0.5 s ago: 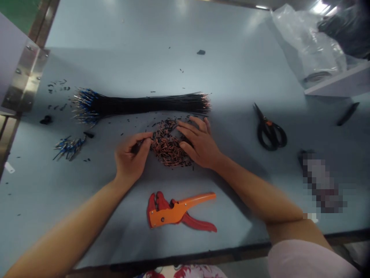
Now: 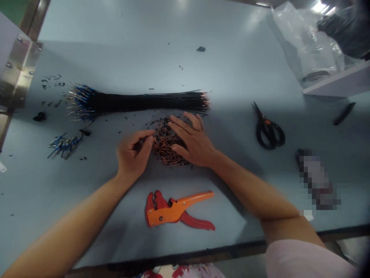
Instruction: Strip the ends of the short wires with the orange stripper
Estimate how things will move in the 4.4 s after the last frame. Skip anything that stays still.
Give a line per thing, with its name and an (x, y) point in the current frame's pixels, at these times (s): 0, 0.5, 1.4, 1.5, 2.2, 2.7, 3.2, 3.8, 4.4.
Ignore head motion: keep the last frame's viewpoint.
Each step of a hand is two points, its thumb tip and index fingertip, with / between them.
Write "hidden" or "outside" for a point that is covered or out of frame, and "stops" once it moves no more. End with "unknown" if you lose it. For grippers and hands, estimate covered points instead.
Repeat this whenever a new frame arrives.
left hand: (150, 137)/(154, 133) (149, 139)/(152, 135) (149, 140)/(152, 136) (149, 140)/(152, 136) (149, 140)/(153, 137) (149, 141)/(154, 137) (149, 141)/(153, 137) (143, 138)/(147, 135) (139, 136)/(143, 132)
right hand: (171, 146)/(168, 125) (203, 127)/(188, 127) (195, 130)/(187, 130) (195, 131)/(189, 130) (190, 132)/(189, 135) (191, 128)/(188, 131) (191, 130)/(190, 129) (194, 130)/(191, 127) (189, 134)/(188, 130)

